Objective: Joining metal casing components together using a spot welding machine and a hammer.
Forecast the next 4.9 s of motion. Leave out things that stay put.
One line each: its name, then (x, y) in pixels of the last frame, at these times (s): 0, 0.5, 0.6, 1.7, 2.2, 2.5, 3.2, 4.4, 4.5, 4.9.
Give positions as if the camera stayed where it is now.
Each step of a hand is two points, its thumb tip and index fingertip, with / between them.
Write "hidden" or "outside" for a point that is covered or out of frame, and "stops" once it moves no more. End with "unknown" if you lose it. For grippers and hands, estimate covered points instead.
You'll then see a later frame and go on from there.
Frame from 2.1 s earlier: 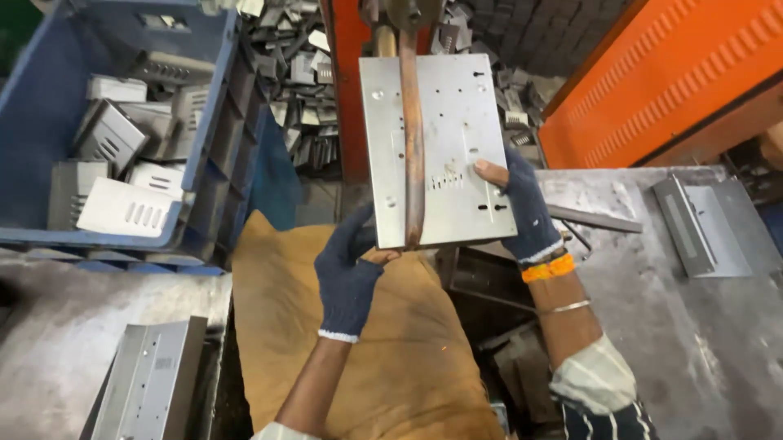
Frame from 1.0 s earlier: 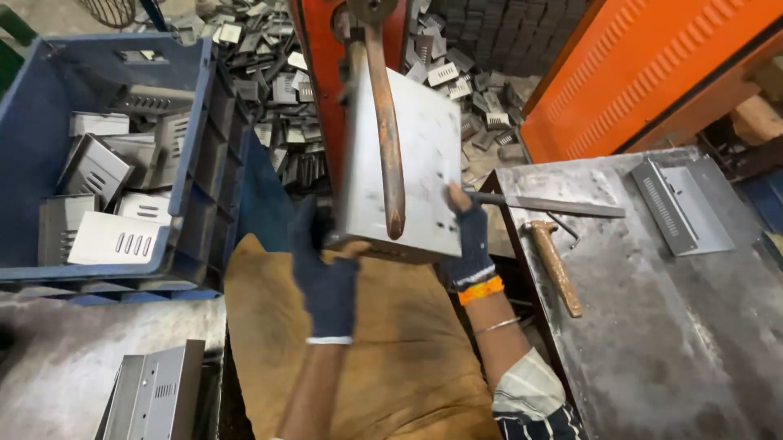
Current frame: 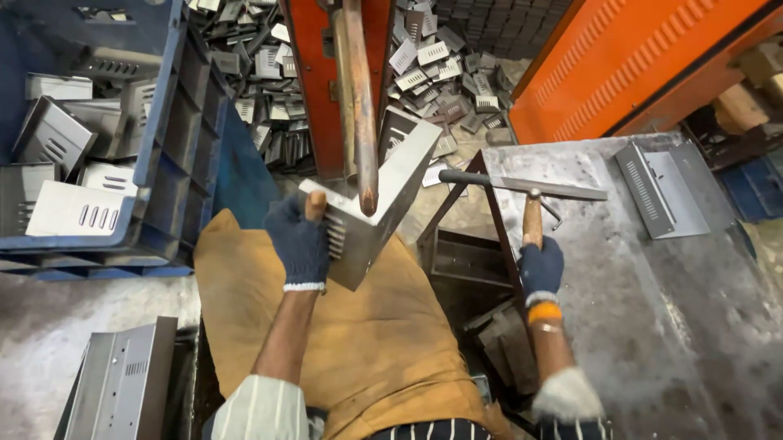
perforated metal casing: (377, 202) (363, 208) (362, 204) (364, 218) (361, 216) (373, 202) (387, 207) (414, 187) (416, 186) (353, 252)
wooden-handled hammer: (533, 232) (419, 282) (358, 332) (357, 282) (388, 263) (497, 236) (537, 263) stops
left hand: (321, 193)/(312, 221) (285, 220)/(294, 247) (283, 220)/(295, 246) (287, 219)/(310, 245) (285, 220)/(312, 245) (315, 220)/(303, 212) (334, 207)/(311, 151) (359, 195)/(335, 130) (349, 185)/(330, 136) (240, 260)/(273, 234)
right hand: (524, 242)/(531, 251) (430, 298)/(446, 259) (406, 340)/(405, 289) (377, 289)/(381, 275) (397, 274)/(407, 246) (494, 248)/(508, 236) (391, 171)/(408, 185) (399, 150)/(420, 170) (397, 153)/(420, 174) (413, 213)/(419, 242)

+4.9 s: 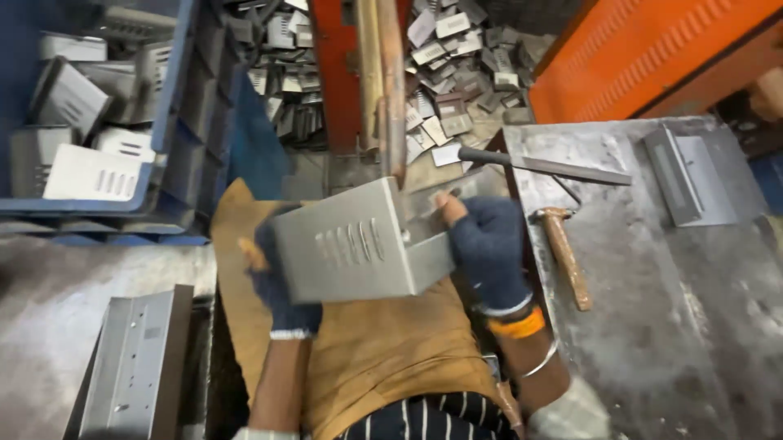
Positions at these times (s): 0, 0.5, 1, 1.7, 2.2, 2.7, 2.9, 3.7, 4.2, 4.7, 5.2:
perforated metal casing: (373, 238) (365, 225) (305, 104) (324, 102) (378, 246) (382, 256) (379, 254) (360, 253) (362, 251) (366, 255) (372, 257)
wooden-handled hammer: (564, 255) (564, 255) (564, 255) (564, 255) (561, 250) (554, 247) (524, 301) (476, 334) (491, 336) (512, 401) (535, 234)
left hand: (256, 244)/(289, 218) (347, 182)/(326, 208) (352, 131)/(319, 141) (368, 131)/(342, 135) (350, 212)/(331, 244) (309, 260)/(319, 265) (299, 262)/(312, 254) (285, 270)/(295, 253) (287, 276)/(297, 259) (291, 275)/(303, 265) (299, 269)/(314, 258)
right hand: (439, 199)/(444, 230) (447, 220)/(448, 180) (387, 195)/(413, 125) (421, 164)/(419, 129) (512, 190)/(525, 177) (551, 244)/(554, 239) (522, 281)/(524, 261) (457, 320)/(482, 300) (474, 332)/(505, 305) (482, 370)/(504, 338) (526, 228)/(556, 217)

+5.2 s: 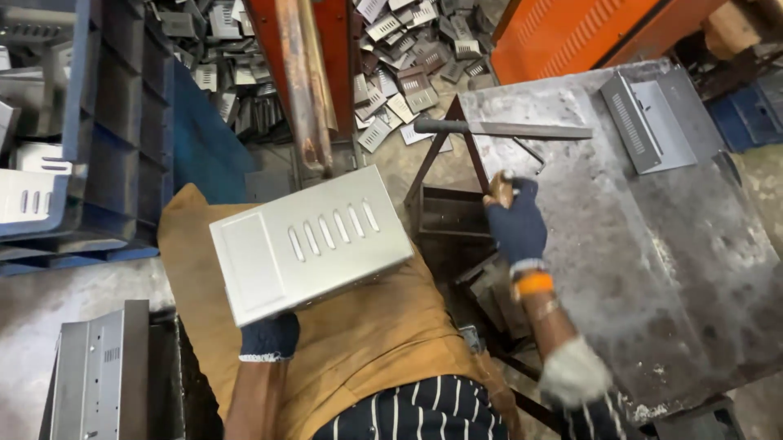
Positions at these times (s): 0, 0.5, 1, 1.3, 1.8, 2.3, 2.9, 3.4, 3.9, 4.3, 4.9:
perforated metal casing: (311, 246) (348, 252) (556, 237) (655, 227) (632, 212) (505, 236) stops
wooden-handled hammer: (504, 202) (527, 197) (513, 203) stops
perforated metal casing: (100, 373) (100, 373) (100, 373) (100, 373) (100, 373) (32, 435) outside (54, 185) (34, 138) (313, 23) (334, 155)
louvered metal end plate: (22, 196) (22, 196) (22, 196) (22, 196) (22, 196) (22, 196) (22, 196) (21, 207) outside (109, 207) (291, 230)
left hand: (250, 264)/(266, 251) (290, 257)/(302, 247) (425, 227)/(439, 222) (419, 218)/(435, 216) (396, 232)/(409, 232) (116, 349)/(65, 345) outside outside/(2, 171) outside (86, 180)/(121, 168) (239, 214)/(283, 241)
right hand: (487, 197)/(516, 182) (487, 163)/(492, 143) (636, 243)/(606, 274) (598, 231)/(618, 223) (575, 222)/(578, 216) (237, 305)/(236, 300) (34, 391)/outside (161, 243)/(190, 222) (140, 228)/(182, 218) (260, 239)/(298, 218) (351, 217)/(368, 182)

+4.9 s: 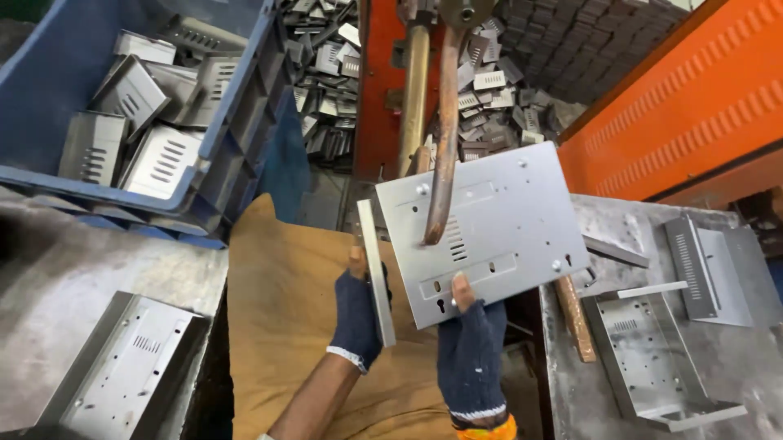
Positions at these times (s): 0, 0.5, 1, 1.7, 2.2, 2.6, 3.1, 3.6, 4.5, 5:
perforated metal casing: (482, 235) (488, 250) (487, 194) (482, 176) (484, 182) (480, 223) (500, 196) (501, 186) (473, 143) (450, 168)
louvered metal end plate: (377, 271) (394, 261) (390, 206) (394, 184) (392, 205) (435, 287) (448, 275) (454, 275) hidden hidden
left hand: (350, 248)/(375, 282) (376, 236)/(410, 236) (415, 234)/(376, 178) (415, 214)/(379, 159) (401, 211)/(378, 160) (384, 239)/(412, 203) (403, 229)/(416, 215) (401, 236)/(418, 220) (413, 261)/(413, 207) (384, 259)/(364, 205)
right hand: (469, 287)/(480, 257) (465, 293)/(475, 261) (472, 235)/(468, 214) (469, 218)/(464, 196) (469, 243)/(481, 211) (513, 247)/(501, 222) (516, 229)/(515, 208) (521, 221)/(523, 193) (511, 165)/(496, 149) (486, 189)/(477, 156)

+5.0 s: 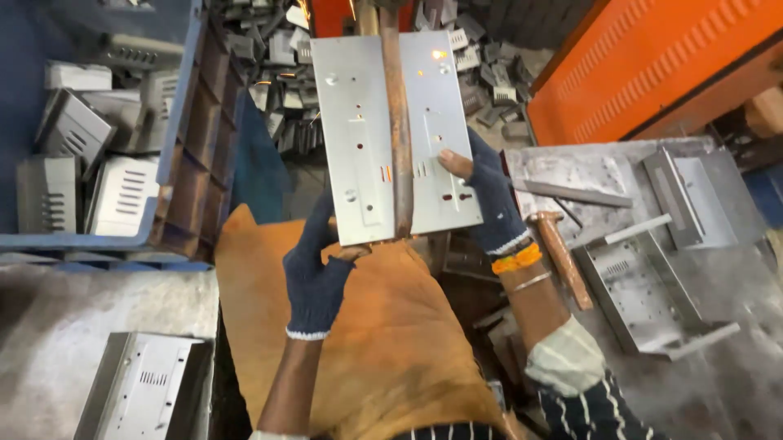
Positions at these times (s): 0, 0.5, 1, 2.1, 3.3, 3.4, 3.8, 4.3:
perforated metal casing: (395, 137) (363, 149) (430, 129) (422, 230) (437, 208) (440, 215) (377, 309) (317, 180)
louvered metal end plate: hidden hidden hidden (372, 208) (369, 217) (368, 225) (374, 285) (420, 210)
left hand: (359, 242)/(329, 191) (291, 248)/(276, 203) (418, 233)/(385, 201) (380, 200)/(353, 169) (340, 217)/(353, 152) (310, 212)/(357, 163) (298, 289)/(308, 294) (381, 191)/(356, 197)
right hand: (446, 154)/(434, 121) (397, 166)/(403, 137) (485, 129)/(472, 122) (426, 178)/(443, 202) (414, 177)/(442, 197) (418, 189)/(444, 207) (450, 264)/(440, 248) (402, 236)/(420, 169)

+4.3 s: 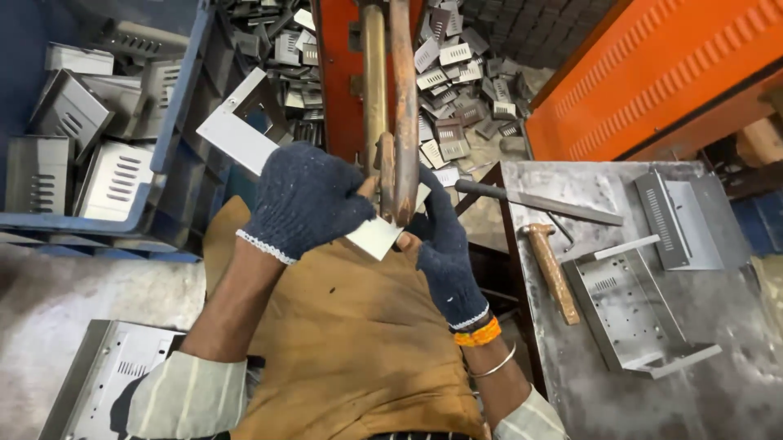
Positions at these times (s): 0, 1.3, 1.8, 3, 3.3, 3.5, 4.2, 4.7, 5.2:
perforated metal casing: (306, 171) (419, 300) (709, 293) (570, 304) stops
louvered metal end plate: (414, 210) (508, 309) hidden hidden hidden hidden hidden hidden (572, 317)
perforated metal casing: (116, 379) (116, 379) hidden (60, 382) (189, 170) (277, 199) (260, 211) (600, 179) (428, 209)
louvered metal end plate: (71, 112) (71, 112) (71, 112) (71, 112) (71, 112) (67, 122) (51, 73) (333, 299) (341, 255)
left hand: (374, 190)/(350, 194) (481, 298)/(462, 315) (465, 309)/(503, 290) (23, 410)/outside (61, 182)/(59, 161) (120, 167)/(113, 150) (24, 90)/outside (323, 255)/(357, 285) (311, 239)/(348, 261)
right hand: (394, 236)/(415, 169) (507, 265)/(494, 288) (665, 275)/(664, 289) (197, 361)/(152, 295) (220, 268)/(254, 227) (292, 266)/(327, 247) (290, 286)/(318, 252) (500, 269)/(500, 244) (418, 259)/(439, 229)

